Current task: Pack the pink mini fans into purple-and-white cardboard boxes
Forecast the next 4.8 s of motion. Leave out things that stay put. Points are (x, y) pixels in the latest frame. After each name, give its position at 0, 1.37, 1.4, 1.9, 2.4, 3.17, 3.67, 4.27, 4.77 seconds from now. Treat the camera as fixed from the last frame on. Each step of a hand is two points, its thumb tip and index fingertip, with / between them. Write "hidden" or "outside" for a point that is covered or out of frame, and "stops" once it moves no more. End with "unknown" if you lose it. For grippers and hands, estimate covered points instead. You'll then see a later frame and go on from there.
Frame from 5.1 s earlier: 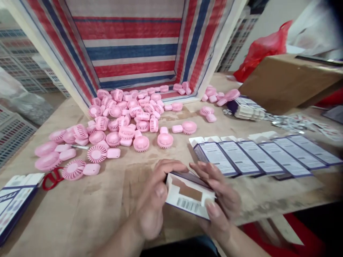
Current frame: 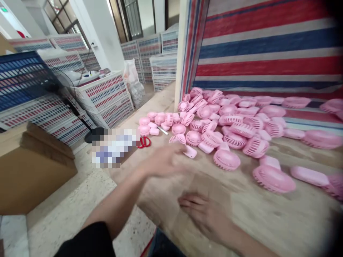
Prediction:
purple-and-white cardboard box: hidden (274, 204) (272, 201) (328, 238) (328, 244) (241, 207) (255, 238) (255, 235) outside
pink mini fan: (181, 145) (181, 145) (181, 145) (181, 145) (181, 145) (181, 145) (190, 143) (240, 162) hidden
left hand: (189, 178)/(188, 158) (272, 200)/(259, 181) (272, 202)/(263, 184) (283, 203)/(317, 198) (322, 245)/(341, 250) unknown
right hand: (182, 211)/(176, 203) outside outside (319, 248)/outside outside (251, 250)/(280, 228) (236, 247)/(240, 227) (235, 243)/(239, 224) (242, 246)/(244, 220)

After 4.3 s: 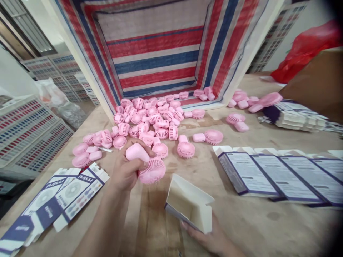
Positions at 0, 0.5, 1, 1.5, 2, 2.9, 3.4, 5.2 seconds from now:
purple-and-white cardboard box: (189, 204) (204, 218) (189, 190) (179, 196) (245, 172) (250, 173) stops
purple-and-white cardboard box: hidden hidden hidden hidden hidden (178, 219) (200, 223) (211, 208)
pink mini fan: (147, 164) (175, 189) (207, 221) (184, 202) hidden hidden hidden hidden
left hand: (148, 166)/(144, 150) (144, 168)/(152, 152) (203, 231)/(234, 226) (175, 206)/(178, 183) (273, 172)/(271, 168) (162, 221)/(172, 218) (211, 230)/(199, 198) (193, 180)/(200, 166)
right hand: (182, 222)/(182, 203) (181, 224)/(178, 199) (178, 222)/(176, 195) (179, 221)/(176, 194) (182, 215)/(174, 211) (210, 213)/(196, 205) (220, 213)/(207, 198) (207, 230)/(214, 202)

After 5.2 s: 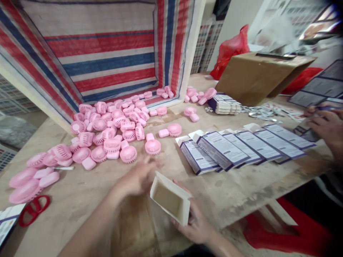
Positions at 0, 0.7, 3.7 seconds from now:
purple-and-white cardboard box: (170, 199) (165, 190) (189, 159)
pink mini fan: (152, 145) (180, 163) hidden
left hand: (159, 177)/(163, 162) (171, 164)/(173, 153) (150, 204)/(163, 180)
right hand: (174, 219)/(175, 192) (169, 212)/(167, 187) (187, 208)/(182, 194)

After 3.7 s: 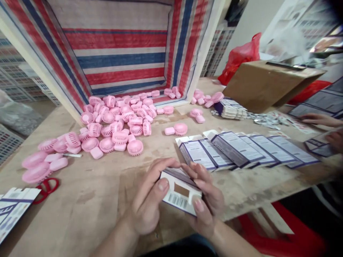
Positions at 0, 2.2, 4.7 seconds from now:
purple-and-white cardboard box: (181, 191) (163, 192) (197, 155)
pink mini fan: (135, 146) (127, 160) hidden
left hand: (165, 184)/(178, 164) (122, 135)/(121, 123) (160, 184)/(165, 173)
right hand: (194, 195)/(192, 181) (162, 211)/(159, 187) (174, 194)/(179, 175)

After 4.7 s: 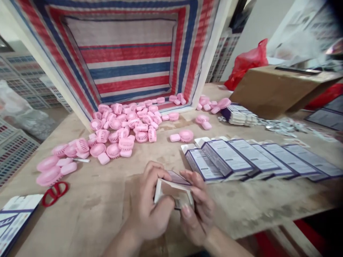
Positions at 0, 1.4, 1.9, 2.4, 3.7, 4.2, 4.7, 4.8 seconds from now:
purple-and-white cardboard box: (174, 191) (168, 193) (170, 201) (170, 198) (207, 161) stops
purple-and-white cardboard box: hidden (18, 222) (18, 222) (18, 222) (18, 222) (54, 211) (103, 196) (130, 196)
left hand: (165, 193)/(170, 183) (160, 193)/(162, 185) (132, 144)/(124, 138) unknown
right hand: (179, 205)/(184, 185) (176, 207)/(180, 188) (172, 217)/(168, 193) (170, 214)/(166, 192) (171, 212)/(162, 209) unknown

